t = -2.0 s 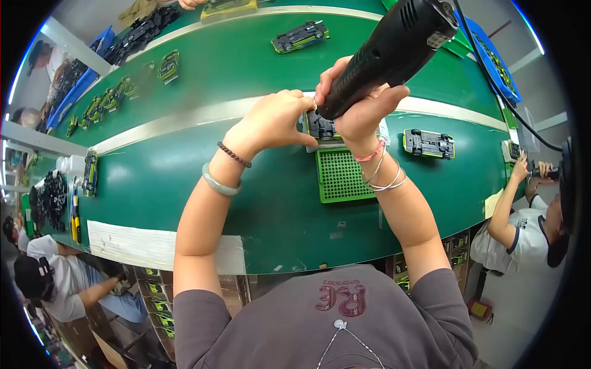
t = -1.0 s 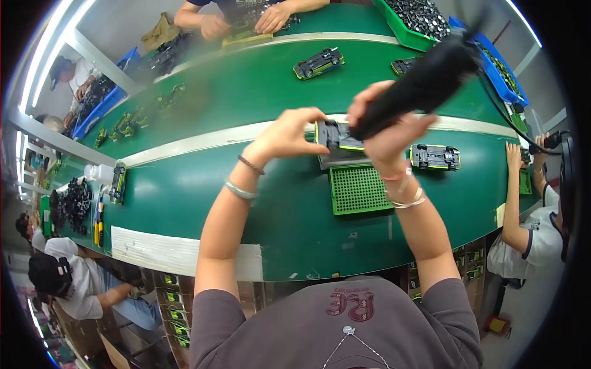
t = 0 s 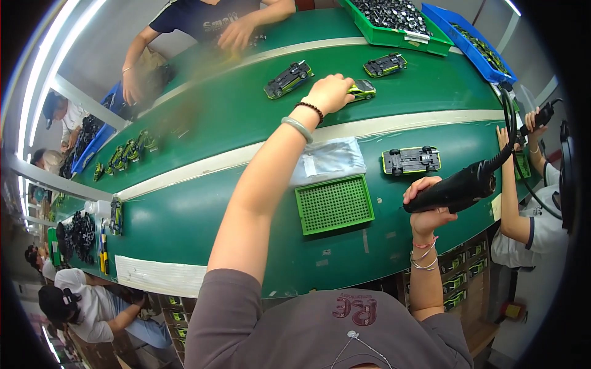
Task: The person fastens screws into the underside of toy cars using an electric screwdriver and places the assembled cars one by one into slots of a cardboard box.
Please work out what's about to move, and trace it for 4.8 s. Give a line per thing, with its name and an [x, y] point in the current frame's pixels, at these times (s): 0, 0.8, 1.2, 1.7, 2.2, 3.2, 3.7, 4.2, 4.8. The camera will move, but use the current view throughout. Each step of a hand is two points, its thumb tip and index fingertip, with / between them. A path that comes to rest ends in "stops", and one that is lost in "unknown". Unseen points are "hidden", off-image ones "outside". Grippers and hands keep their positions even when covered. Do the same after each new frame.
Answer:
black electric screwdriver: [452, 191] [450, 165] [444, 166] [453, 183] [460, 200] [468, 226] [465, 222] [465, 192] [410, 149]
green and black toy car: [355, 91] [148, 310] [194, 348] outside hidden hidden hidden hidden hidden
green and black toy car: [411, 161] [411, 161] [411, 161] [411, 161] [411, 161] [384, 142] [335, 147] [326, 158] [327, 158]
left hand: [351, 101]/[349, 86] [160, 315]/[152, 318] [194, 342]/[200, 346] outside [146, 340]/[142, 340] [364, 154]/[380, 143] [318, 165]/[330, 147] [314, 174]/[323, 154] [316, 174]/[324, 157]
right hand: [463, 219]/[421, 186] [467, 187]/[425, 159] [440, 163]/[402, 152] [421, 139]/[388, 149] [474, 220]/[442, 191] [468, 256]/[436, 211] [469, 256]/[435, 209] [482, 234]/[426, 181] [429, 186]/[367, 162]

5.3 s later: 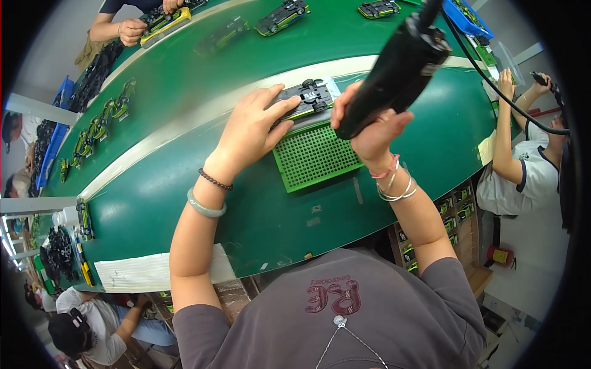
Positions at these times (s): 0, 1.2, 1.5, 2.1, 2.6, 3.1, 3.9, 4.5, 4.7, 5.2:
black electric screwdriver: [392, 81] [358, 26] [417, 51] [394, 82] [416, 73] [289, 27] [246, 38] [446, 66] [449, 109] [446, 111]
green and black toy car: [299, 101] [299, 102] [299, 102] [298, 103] [291, 105] [283, 111] [288, 109] [181, 85] [180, 85] [326, 44]
right hand: [424, 121]/[346, 97] [388, 39]/[324, 54] [449, 88]/[353, 59] [421, 124]/[341, 101] [448, 118]/[349, 81] [332, 51]/[248, 69] [268, 62]/[233, 82] [478, 102]/[399, 66] [465, 139]/[413, 108] [459, 143]/[411, 112]

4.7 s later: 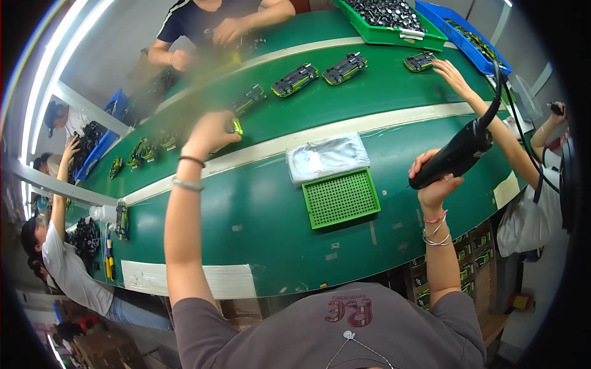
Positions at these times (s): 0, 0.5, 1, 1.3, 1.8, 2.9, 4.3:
black electric screwdriver: [454, 157] [453, 159] [448, 144] [438, 143] [421, 160] [451, 160] [413, 143]
green and black toy car: [231, 126] [355, 100] [169, 193] [174, 323] outside hidden hidden
green and black toy car: [295, 80] [295, 80] [295, 80] [295, 80] [295, 80] [314, 75] [329, 154]
left hand: [239, 138]/[233, 120] [351, 105]/[353, 91] [176, 204]/[163, 191] [181, 328]/[171, 329] outside [317, 85]/[314, 69] [323, 170]/[332, 147]
right hand: [466, 182]/[424, 158] [462, 187]/[423, 162] [466, 161]/[426, 144] [438, 126]/[401, 121] [390, 131]/[361, 134] [462, 185]/[423, 166] [434, 178]/[373, 155]

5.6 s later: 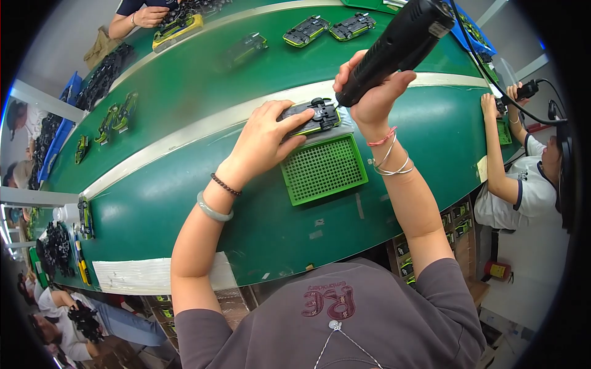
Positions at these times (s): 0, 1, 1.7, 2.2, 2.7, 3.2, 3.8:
black electric screwdriver: [395, 51] [414, 83] [388, 92] [389, 50] [297, 46] [257, 56] [457, 107]
green and black toy car: [307, 118] [306, 118] [305, 118] [294, 121] [294, 124] [297, 124] [193, 97]
left hand: [302, 138]/[312, 113] [300, 136]/[311, 111] [300, 136]/[310, 112] [274, 148]/[270, 106] [278, 147]/[273, 111] [276, 148]/[271, 113] [190, 94]/[184, 66]
right hand: [423, 78]/[350, 65] [446, 122]/[357, 92] [404, 130]/[338, 111] [435, 99]/[317, 66] [328, 72]/[259, 85] [275, 75]/[245, 92] [475, 144]/[411, 109]

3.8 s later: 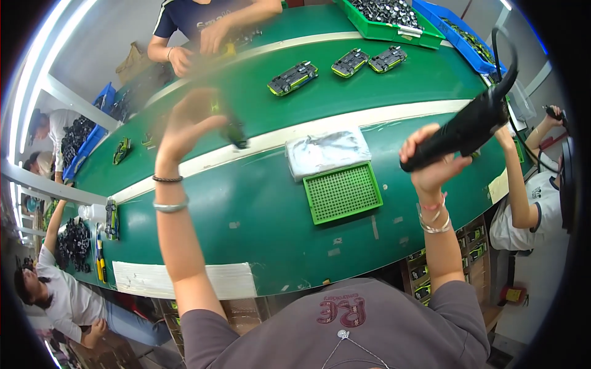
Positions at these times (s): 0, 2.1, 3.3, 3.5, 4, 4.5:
black electric screwdriver: [457, 132] [448, 152] [447, 160] [447, 157] [437, 143] [417, 138]
green and black toy car: [350, 63] [350, 63] [359, 106] [331, 147] stops
left hand: [226, 122]/[221, 96] [171, 294]/[172, 295] [339, 125]/[344, 100] [311, 168]/[321, 140] [316, 167]/[325, 142] [315, 167]/[326, 142]
right hand: [474, 164]/[418, 137] [461, 175]/[422, 154] [456, 185]/[414, 167] [458, 185]/[415, 165] [458, 183]/[391, 151] [429, 173]/[372, 153]

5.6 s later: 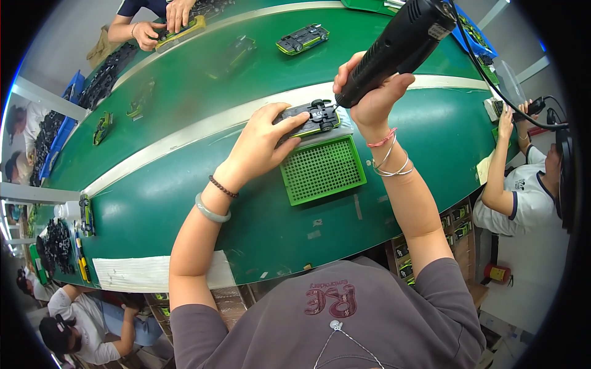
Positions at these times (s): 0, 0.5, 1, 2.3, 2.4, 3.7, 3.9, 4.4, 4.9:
black electric screwdriver: [395, 51] [360, 51] [421, 73] [422, 68] [405, 56] [312, 37] [413, 54] [443, 128] [442, 130]
green and black toy car: [306, 120] [306, 120] [307, 119] [294, 123] [293, 123] [287, 121] [245, 107] [198, 99] [288, 71]
left hand: [295, 140]/[307, 116] [293, 141]/[305, 116] [293, 139]/[305, 114] [273, 150]/[265, 109] [273, 151]/[266, 112] [270, 138]/[264, 106] [234, 114]/[230, 82] [205, 104]/[200, 86] [283, 82]/[286, 66]
right hand: [421, 83]/[348, 68] [385, 60]/[329, 77] [448, 112]/[359, 83] [458, 127]/[344, 78] [449, 111]/[326, 68] [350, 60]/[274, 73] [451, 95]/[355, 67] [458, 153]/[412, 130] [455, 158]/[409, 130]

